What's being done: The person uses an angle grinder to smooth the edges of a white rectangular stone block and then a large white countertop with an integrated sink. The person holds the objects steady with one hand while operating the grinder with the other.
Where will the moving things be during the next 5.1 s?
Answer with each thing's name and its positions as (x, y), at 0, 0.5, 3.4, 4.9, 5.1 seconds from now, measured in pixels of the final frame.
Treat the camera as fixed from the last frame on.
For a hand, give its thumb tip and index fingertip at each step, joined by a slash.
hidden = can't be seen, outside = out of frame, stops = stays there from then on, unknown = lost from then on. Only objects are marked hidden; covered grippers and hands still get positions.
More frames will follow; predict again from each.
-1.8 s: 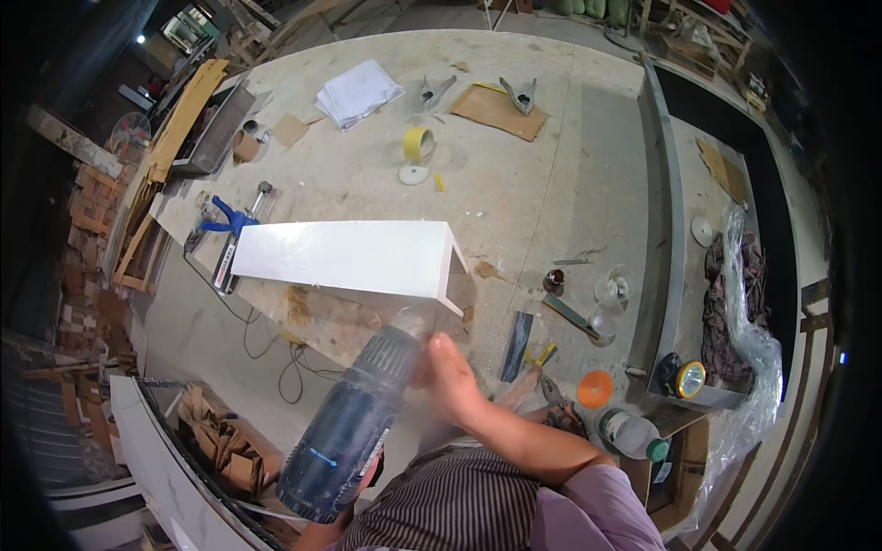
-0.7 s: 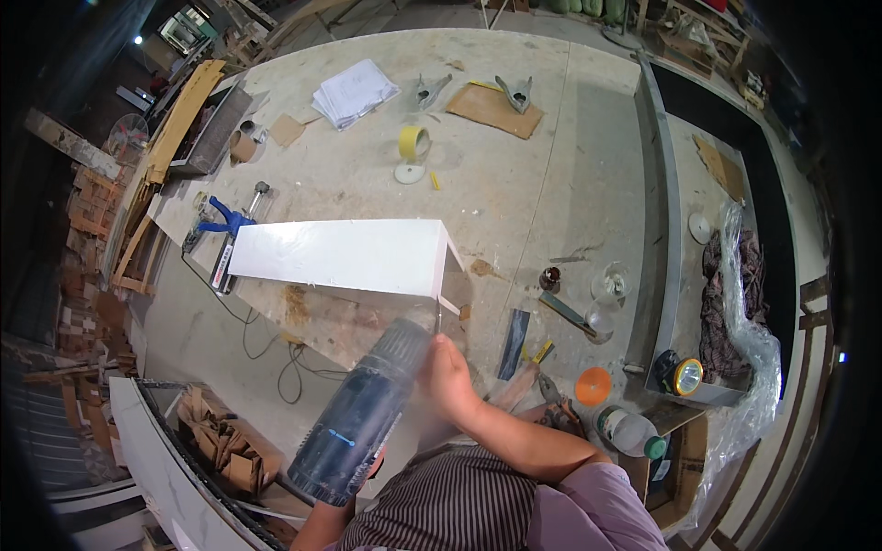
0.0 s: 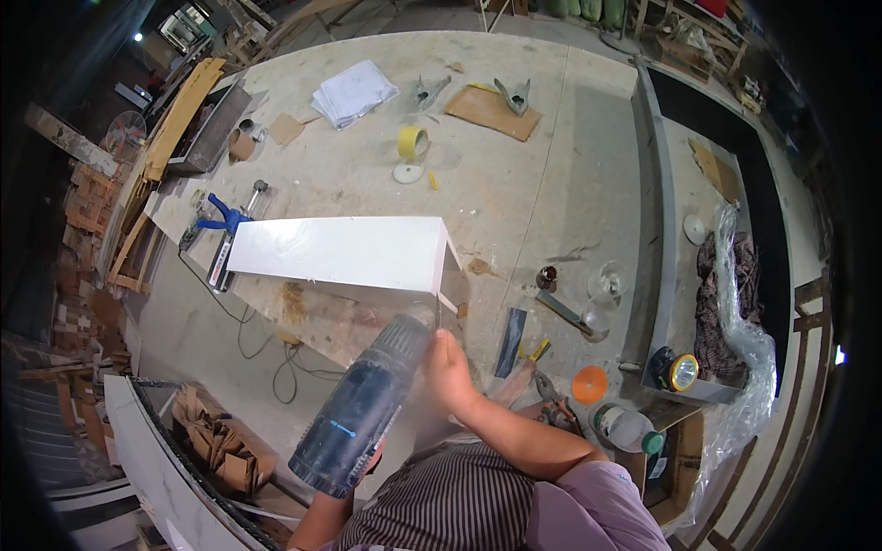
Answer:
dark blue heat gun: (360, 406) (358, 406) (356, 421) (255, 488) (255, 503)
slim metal utility knife: (437, 315) (435, 315) (509, 258) (438, 414) (428, 420)
left hand: (373, 431)/(373, 421) (370, 432)/(372, 424) (364, 445)/(360, 424) (291, 506)/(279, 487) (287, 516)/(275, 497)
right hand: (438, 331)/(425, 350) (436, 328)/(425, 350) (506, 281)/(498, 286) (453, 427)/(451, 425) (446, 429)/(447, 434)

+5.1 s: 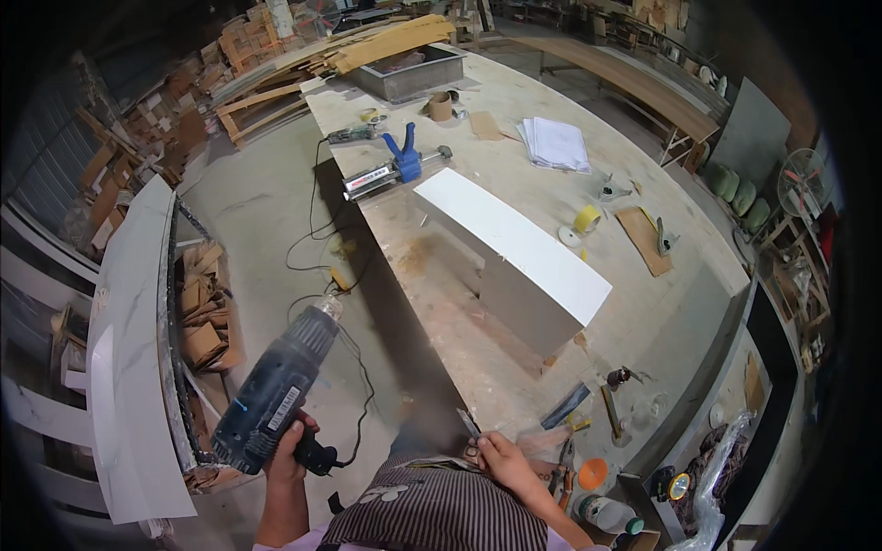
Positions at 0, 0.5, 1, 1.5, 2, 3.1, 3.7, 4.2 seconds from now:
dark blue heat gun: (276, 390) (191, 358) (160, 259) (293, 147) (401, 84) (429, 139) stops
slim metal utility knife: (470, 424) (443, 412) (375, 322) (400, 283) (419, 273) (497, 383) (491, 352) (491, 352)
left hand: (295, 422)/(291, 398) (214, 388)/(215, 369) (181, 285)/(179, 270) (292, 186)/(292, 164) (386, 105)/(392, 94) (457, 207)/(489, 187) (576, 347)/(615, 322) (519, 295)/(567, 278)
right hand: (480, 440)/(472, 445) (455, 427)/(455, 447) (393, 343)/(396, 365) (412, 309)/(407, 324) (418, 299)/(416, 313) (484, 387)/(494, 398) (439, 399)/(444, 400) (442, 375)/(447, 372)

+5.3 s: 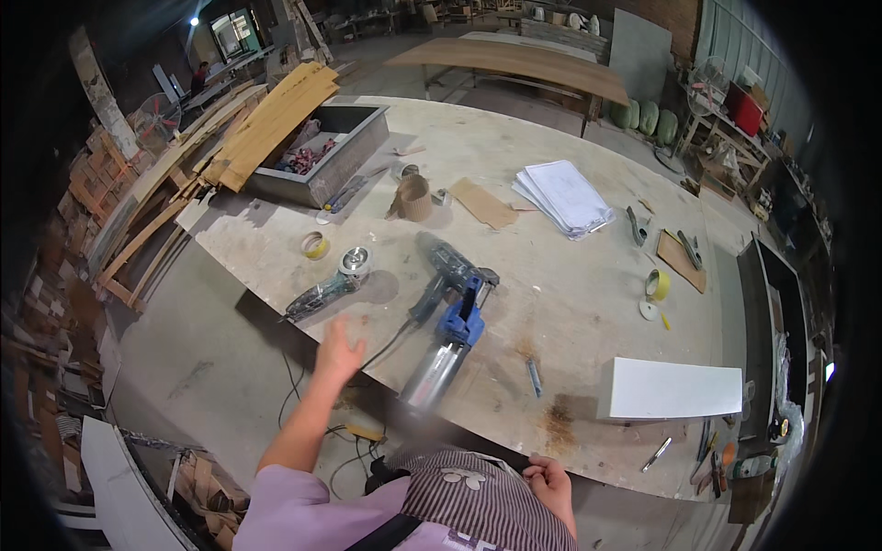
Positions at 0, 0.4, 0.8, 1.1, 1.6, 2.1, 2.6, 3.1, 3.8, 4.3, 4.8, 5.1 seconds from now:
teal and silver angle grinder: (328, 289) (333, 288) (323, 311) (415, 390) outside outside outside outside (677, 512) (610, 526) (581, 522) (573, 524)
white rectangular stone block: (677, 390) (677, 390) (677, 390) (677, 390) (677, 390) (677, 390) (677, 390) (664, 370) (618, 392) (602, 409) (607, 400) (609, 400)
left hand: (363, 341)/(346, 317) (330, 308)/(318, 288) (326, 328)/(321, 316) (387, 440)/(412, 399) outside/(611, 546) outside outside (599, 345)/(590, 346) (531, 394)/(531, 388) (505, 445)/(508, 427) (518, 441)/(515, 417) (520, 441)/(517, 417)
right hand: (534, 472)/(531, 462) (505, 486)/(502, 481) (495, 481)/(494, 475) (450, 462)/(471, 421) outside/(681, 540) outside outside outside/(680, 542) (657, 521)/(689, 485) (592, 538)/(617, 490) (570, 528)/(596, 485) (564, 530)/(591, 489)

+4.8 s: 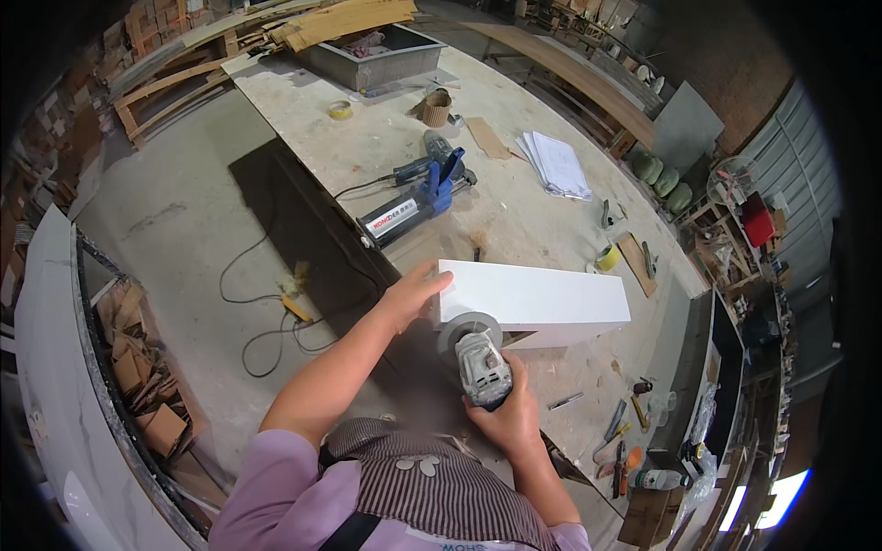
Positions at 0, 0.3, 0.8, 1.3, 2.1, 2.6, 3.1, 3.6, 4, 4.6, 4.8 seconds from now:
teal and silver angle grinder: (485, 379) (478, 377) (507, 380) (502, 376) (489, 377) (525, 376) (557, 373) (594, 368) (625, 363) (480, 382) (470, 376)
left hand: (447, 273)/(449, 267) (449, 273)/(451, 266) (451, 273)/(451, 268) (451, 273)/(451, 268) (452, 274)/(449, 265) (448, 275)/(442, 264) (450, 282)/(440, 260) (442, 282)/(433, 256) (433, 281)/(425, 257) (451, 283)/(437, 265) (454, 285)/(438, 266)
right hand: (469, 402)/(507, 354) (463, 401)/(501, 354) (483, 401)/(530, 365) (479, 396)/(527, 359) (465, 397)/(513, 357) (501, 389)/(549, 362) (536, 381)/(580, 364) (578, 370)/(615, 361) (616, 356)/(645, 356) (472, 406)/(500, 356) (463, 402)/(492, 353)

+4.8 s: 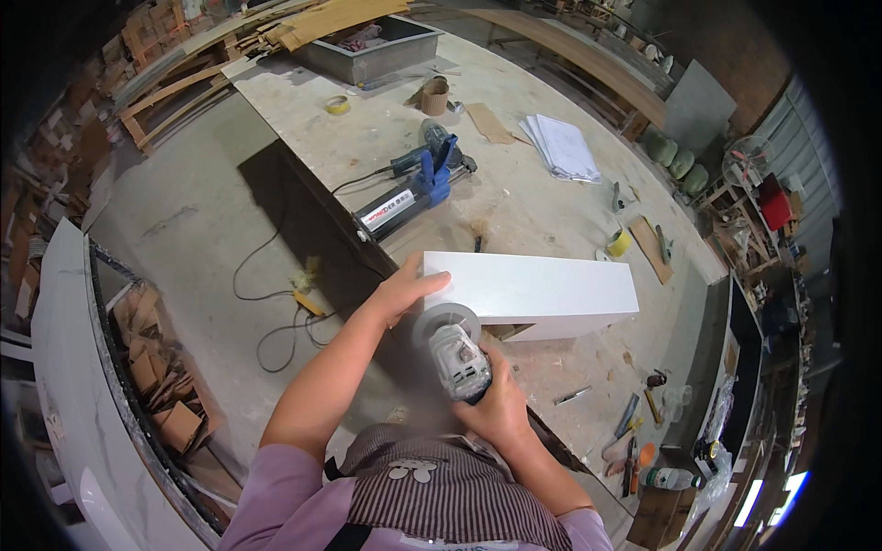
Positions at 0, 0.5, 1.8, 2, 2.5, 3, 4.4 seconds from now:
teal and silver angle grinder: (463, 372) (506, 372) (618, 361) (629, 357) (627, 357) (665, 347) (645, 345)
white rectangular stone block: (532, 287) (531, 292) (500, 288) (501, 288) (498, 286) (538, 287) (545, 288)
left hand: (445, 277)/(433, 259) (442, 279)/(434, 259) (394, 269)/(393, 259) (391, 267)/(391, 261) (391, 270)/(387, 260) (532, 323)/(544, 257) (539, 331)/(554, 262)
right hand: (456, 399)/(486, 348) (480, 387)/(531, 356) (606, 363)/(636, 355) (616, 357)/(644, 354) (617, 356)/(642, 354) (664, 336)/(656, 324) (643, 343)/(637, 325)

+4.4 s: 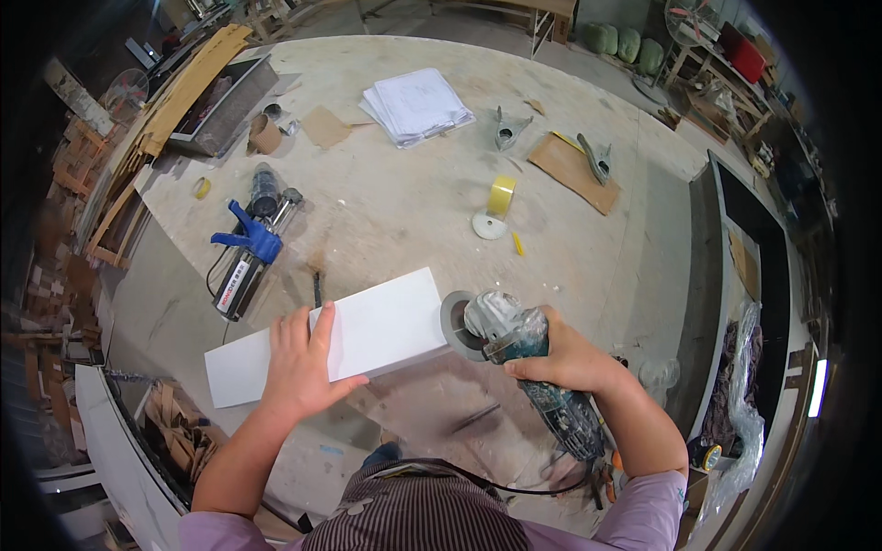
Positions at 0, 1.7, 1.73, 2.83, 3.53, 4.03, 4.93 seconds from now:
teal and silver angle grinder: (533, 358) (533, 367) (534, 369) (535, 454) (501, 504) (479, 521) (402, 529)
white rectangular stone block: (333, 337) (333, 335) (334, 336) (347, 320) (331, 329) (354, 374) (358, 389)
left hand: (356, 380)/(325, 307) (355, 377)/(326, 306) (355, 377)/(326, 305) (301, 324)/(281, 291) (265, 364)/(284, 370) (322, 416)/(354, 421) (341, 430)/(361, 411)
right hand: (508, 369)/(531, 319) (506, 377)/(532, 327) (507, 379)/(533, 330) (512, 473)/(549, 414) (471, 517)/(525, 476) (448, 531)/(511, 498) (393, 536)/(415, 503)

